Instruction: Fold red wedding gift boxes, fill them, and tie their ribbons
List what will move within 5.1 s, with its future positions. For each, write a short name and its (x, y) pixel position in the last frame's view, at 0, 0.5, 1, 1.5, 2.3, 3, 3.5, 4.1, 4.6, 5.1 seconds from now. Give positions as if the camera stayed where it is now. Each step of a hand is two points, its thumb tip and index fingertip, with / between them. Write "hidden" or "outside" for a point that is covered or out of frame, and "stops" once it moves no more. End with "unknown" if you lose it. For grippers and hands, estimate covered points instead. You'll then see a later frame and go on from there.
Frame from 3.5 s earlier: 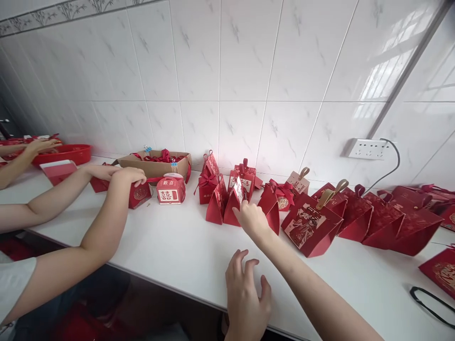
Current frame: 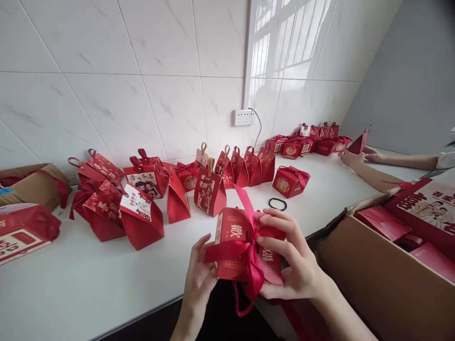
red gift box with pink bow, cream label and cord handle: (245, 246) (276, 237) (284, 251) (293, 246) (285, 231) (242, 195) (239, 190) (239, 188) (247, 183) (255, 178)
left hand: (216, 262)/(210, 234) (236, 270)/(231, 242) (278, 279)/(251, 239) (284, 274)/(259, 236) (224, 252)/(222, 239) (206, 250)/(207, 246) (208, 252)/(209, 250) stops
right hand: (252, 281)/(254, 241) (303, 220)/(286, 217) (301, 235)/(282, 237) (303, 241)/(278, 242) (306, 230)/(296, 217) (242, 202)/(246, 187) (236, 198)/(253, 178) (236, 199)/(253, 180) unknown

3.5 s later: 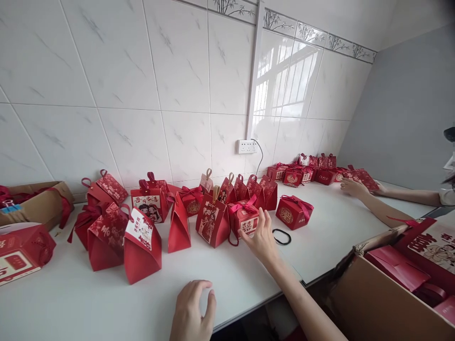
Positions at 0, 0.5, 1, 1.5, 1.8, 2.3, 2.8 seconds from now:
red gift box with pink bow, cream label and cord handle: (245, 219) (244, 216) (252, 212) (261, 207) stops

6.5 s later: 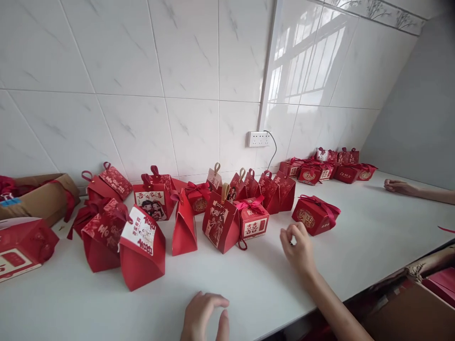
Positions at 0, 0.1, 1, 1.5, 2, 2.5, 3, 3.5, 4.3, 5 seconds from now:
red tapered gift box with couple picture and gold loop: (221, 224) (221, 224) (222, 219) (215, 226) (228, 222) (231, 224) (225, 217) (217, 212) stops
right hand: (282, 229)/(290, 241) (290, 228)/(301, 243) (281, 232)/(295, 244) (281, 233)/(295, 244) (279, 234)/(294, 245) (279, 235)/(294, 245) (253, 247)/(259, 216) (221, 230)/(230, 193) (225, 237)/(237, 216) (232, 229)/(234, 214)

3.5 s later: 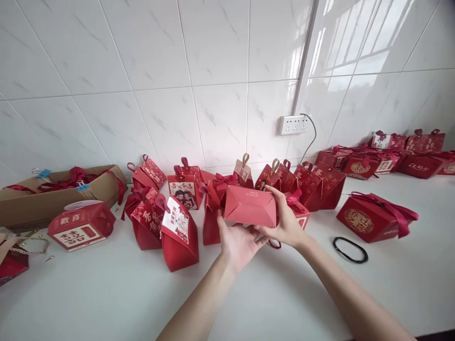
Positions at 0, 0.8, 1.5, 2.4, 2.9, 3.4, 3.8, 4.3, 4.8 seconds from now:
red tapered gift box with couple picture and gold loop: (250, 206) (249, 208) (250, 208) (265, 207) (264, 201) (255, 205) (252, 214) (249, 209) (223, 203)
left hand: (222, 207)/(253, 206) (222, 205)/(252, 201) (219, 207)/(249, 205) (248, 211)/(240, 194) (260, 218)/(240, 195) (242, 207)/(229, 191) (242, 214)/(229, 191) (236, 217)/(233, 202) (252, 237)/(259, 221)
right hand: (254, 225)/(264, 185) (261, 234)/(275, 213) (268, 225)/(271, 210) (263, 235)/(273, 204) (276, 211)/(282, 192) (272, 212)/(279, 214) (277, 212)/(263, 211) (251, 231)/(263, 216) (247, 243)/(236, 239)

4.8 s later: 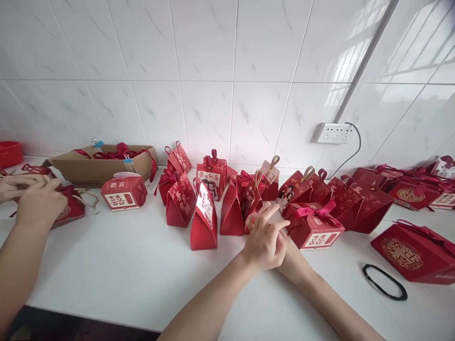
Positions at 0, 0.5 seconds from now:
red tapered gift box with couple picture and gold loop: (251, 199) (253, 208)
left hand: (277, 238)/(287, 225) (276, 240)/(287, 248)
right hand: (268, 243)/(257, 236) (306, 234)/(327, 215)

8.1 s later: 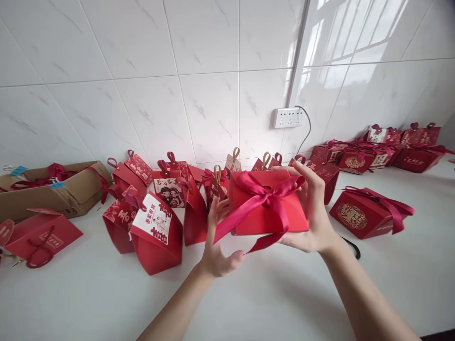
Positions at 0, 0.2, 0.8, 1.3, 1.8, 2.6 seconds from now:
red gift box with pink bow and gold emblem: (267, 202) (280, 247) (275, 262) (268, 260) stops
left hand: (246, 232)/(231, 197) (231, 241)/(243, 214) (274, 247)/(262, 225) (267, 256)/(259, 220) (258, 235)/(254, 229) (249, 228)/(246, 242)
right hand: (271, 246)/(301, 169) (285, 269)/(297, 200) (291, 278)/(292, 272) (300, 269)/(317, 297) (290, 227)/(302, 259) (301, 241)/(308, 267)

